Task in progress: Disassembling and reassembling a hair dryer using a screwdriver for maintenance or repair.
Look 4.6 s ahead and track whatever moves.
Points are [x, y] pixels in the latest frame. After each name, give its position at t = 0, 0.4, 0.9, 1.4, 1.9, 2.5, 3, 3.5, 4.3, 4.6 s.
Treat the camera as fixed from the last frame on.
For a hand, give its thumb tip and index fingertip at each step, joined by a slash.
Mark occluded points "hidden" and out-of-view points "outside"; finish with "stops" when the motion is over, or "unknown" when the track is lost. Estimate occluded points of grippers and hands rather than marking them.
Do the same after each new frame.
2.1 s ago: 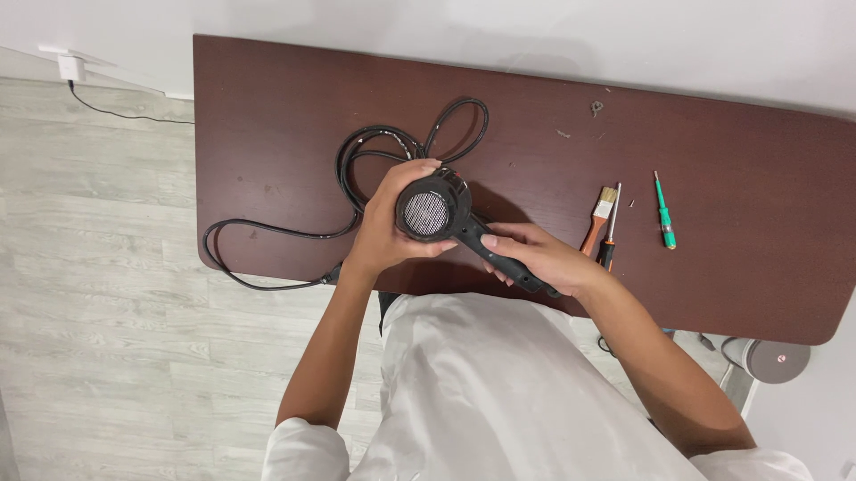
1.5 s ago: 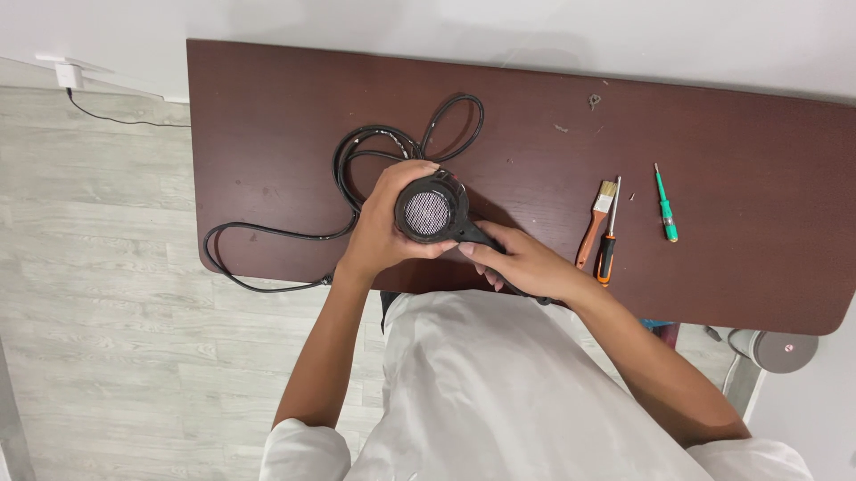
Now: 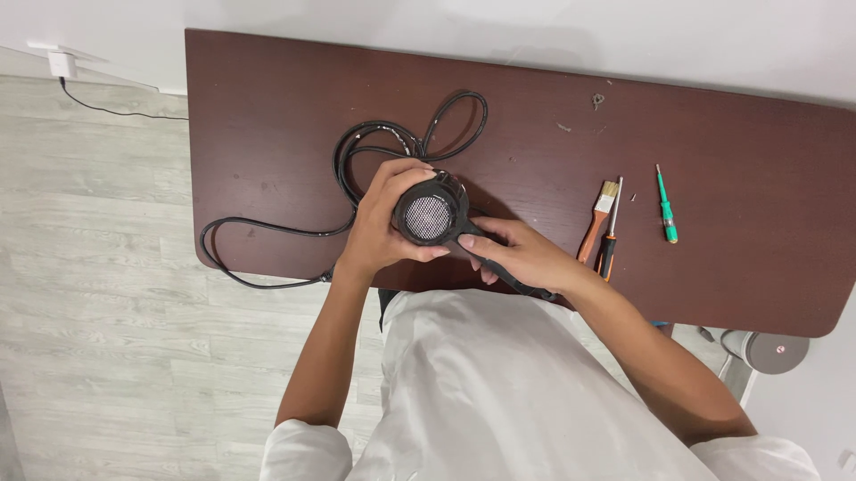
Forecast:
black hair dryer with cord: [445, 223] [435, 227] [447, 237] [470, 255] [469, 264] [467, 269] [467, 270] [470, 258] [484, 260] [480, 260]
left hand: [454, 251]/[430, 173] [446, 264]/[421, 186] [395, 295]/[393, 207] [470, 254]/[461, 224] [472, 270]/[461, 238] [465, 270]/[461, 244] [467, 273]/[466, 249] [443, 249]/[456, 227] [500, 317]/[468, 239] [494, 317]/[466, 241]
right hand: [464, 239]/[454, 240] [458, 246]/[448, 237] [480, 283]/[480, 246] [520, 290]/[509, 254] [516, 303]/[507, 271] [513, 307]/[506, 273] [518, 307]/[508, 278] [517, 289]/[512, 260] [523, 299]/[519, 266] [525, 300]/[518, 265]

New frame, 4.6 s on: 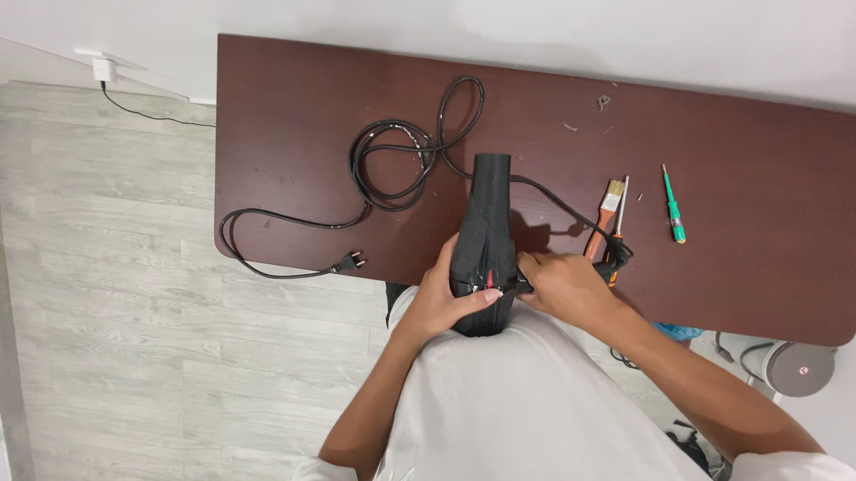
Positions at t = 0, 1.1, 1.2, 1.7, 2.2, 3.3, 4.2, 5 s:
black hair dryer with cord: [486, 250] [480, 247] [481, 234] [506, 178] [494, 180] [492, 167] [489, 162] [491, 169]
orange and black screwdriver: [618, 235] [618, 235] [618, 235] [618, 235] [618, 235] [618, 235] [656, 230] [587, 245]
left hand: [497, 299]/[472, 229] [498, 165]/[498, 148] [491, 139]/[505, 128] [472, 205]/[505, 210] [527, 201]/[491, 215] [526, 198]/[521, 197] [515, 200]/[509, 199] [509, 209]/[504, 208]
right hand: [530, 293]/[523, 258] [525, 289]/[519, 256] [522, 271]/[517, 237] [484, 214]/[495, 230] [485, 238]/[481, 223] [493, 271]/[501, 295] [639, 249]/[650, 241] [627, 264]/[623, 245]

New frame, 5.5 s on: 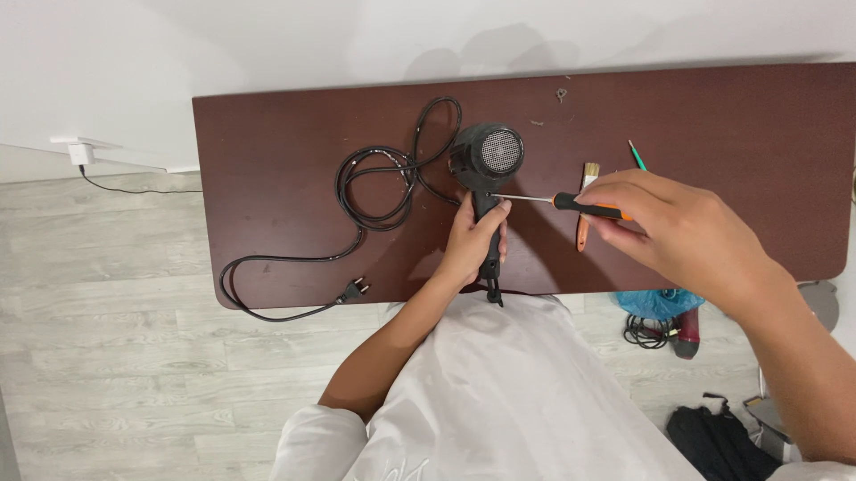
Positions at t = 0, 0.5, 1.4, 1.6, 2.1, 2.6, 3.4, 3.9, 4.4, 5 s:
orange and black screwdriver: [562, 200] [557, 199] [506, 195] [510, 193] hidden hidden [504, 185] hidden hidden hidden
right hand: [599, 220]/[588, 205] [597, 217]/[579, 204] [580, 201]/[539, 218] [590, 193]/[559, 211] [588, 197]/[545, 213] [572, 187]/[546, 208] [515, 201]/[546, 186] [500, 186]/[563, 183] [502, 170]/[569, 179] [506, 200]/[520, 167]

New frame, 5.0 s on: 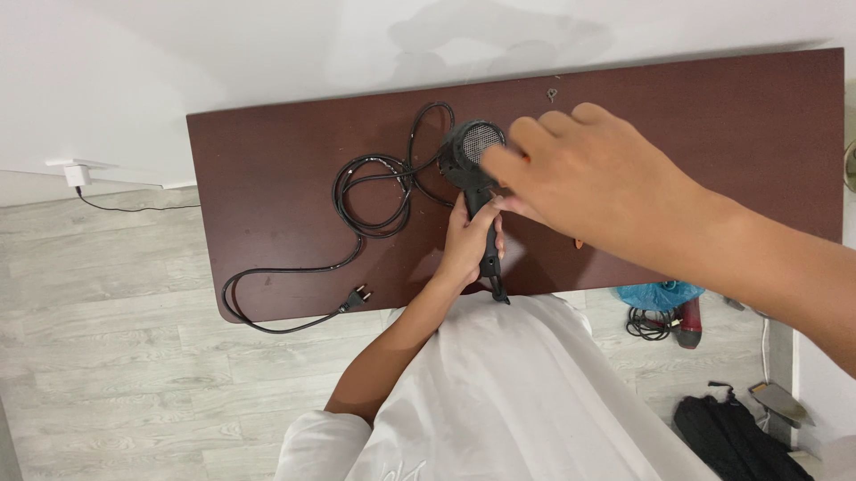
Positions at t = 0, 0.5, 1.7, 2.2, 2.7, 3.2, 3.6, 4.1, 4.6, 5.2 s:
orange and black screwdriver: hidden [515, 168] hidden hidden hidden hidden hidden hidden hidden [658, 149]
right hand: [508, 202]/[520, 169] [558, 165]/[529, 186] [492, 187]/[537, 173] [495, 186]/[541, 180] [524, 175]/[553, 186] [540, 190]/[553, 197] [540, 188]/[547, 198] [542, 180]/[546, 204] [534, 184]/[525, 193] [660, 175]/[655, 157]

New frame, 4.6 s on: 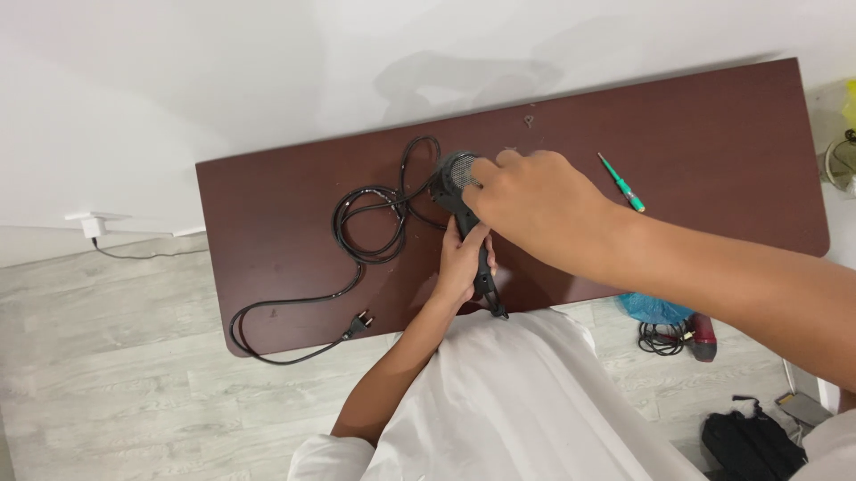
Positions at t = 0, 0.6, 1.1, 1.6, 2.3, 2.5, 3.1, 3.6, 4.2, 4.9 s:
black hair dryer with cord: [453, 194] [453, 191] [453, 192] [456, 186] [420, 163] stops
orange and black screwdriver: hidden [623, 160] [614, 190] [610, 190] [517, 202] [513, 202] [506, 197] [555, 205] [559, 212] [532, 211]
small metal screw: hidden [593, 183] [593, 183] [592, 183] [497, 216] [496, 216] hidden hidden hidden hidden
left hand: [487, 219]/[481, 220] [484, 217]/[481, 215] [489, 242]/[483, 201] [500, 246]/[484, 193] [481, 200]/[452, 163] [483, 199]/[457, 167] stops
right hand: [507, 198]/[499, 207] [628, 184]/[621, 168] [592, 191]/[600, 187] [592, 189]/[598, 191] [507, 220]/[510, 217] [507, 222]/[510, 219] [498, 223]/[501, 215] [588, 220]/[576, 201] [594, 226]/[576, 206] [506, 217]/[560, 221]

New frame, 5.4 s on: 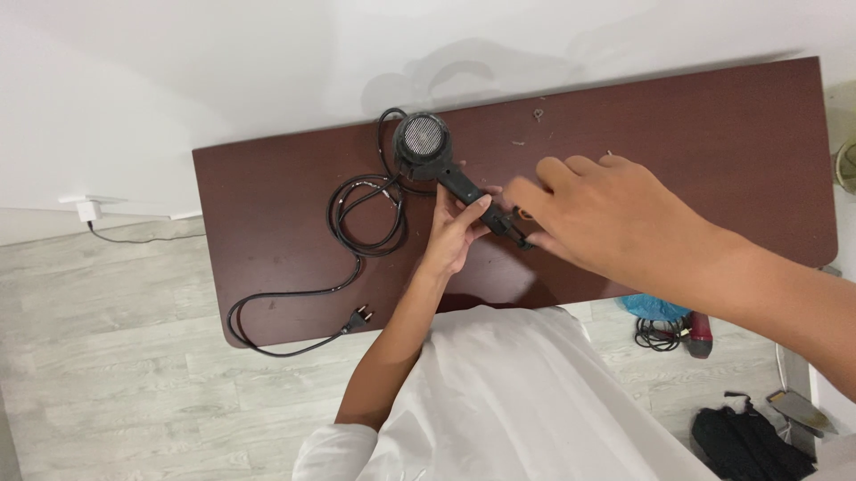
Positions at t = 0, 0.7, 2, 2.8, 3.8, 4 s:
black hair dryer with cord: [428, 158] [429, 153] [466, 147] [459, 151] stops
orange and black screwdriver: [520, 214] hidden [543, 239] [527, 249] stops
left hand: [487, 201]/[464, 165] [488, 198]/[467, 165] [485, 199]/[479, 199] [477, 202]/[469, 204] stops
right hand: [539, 236]/[532, 197] [542, 226]/[539, 209] [555, 244]/[559, 237] [531, 259]/[532, 245] [526, 240]/[537, 269] [530, 269]/[527, 243]

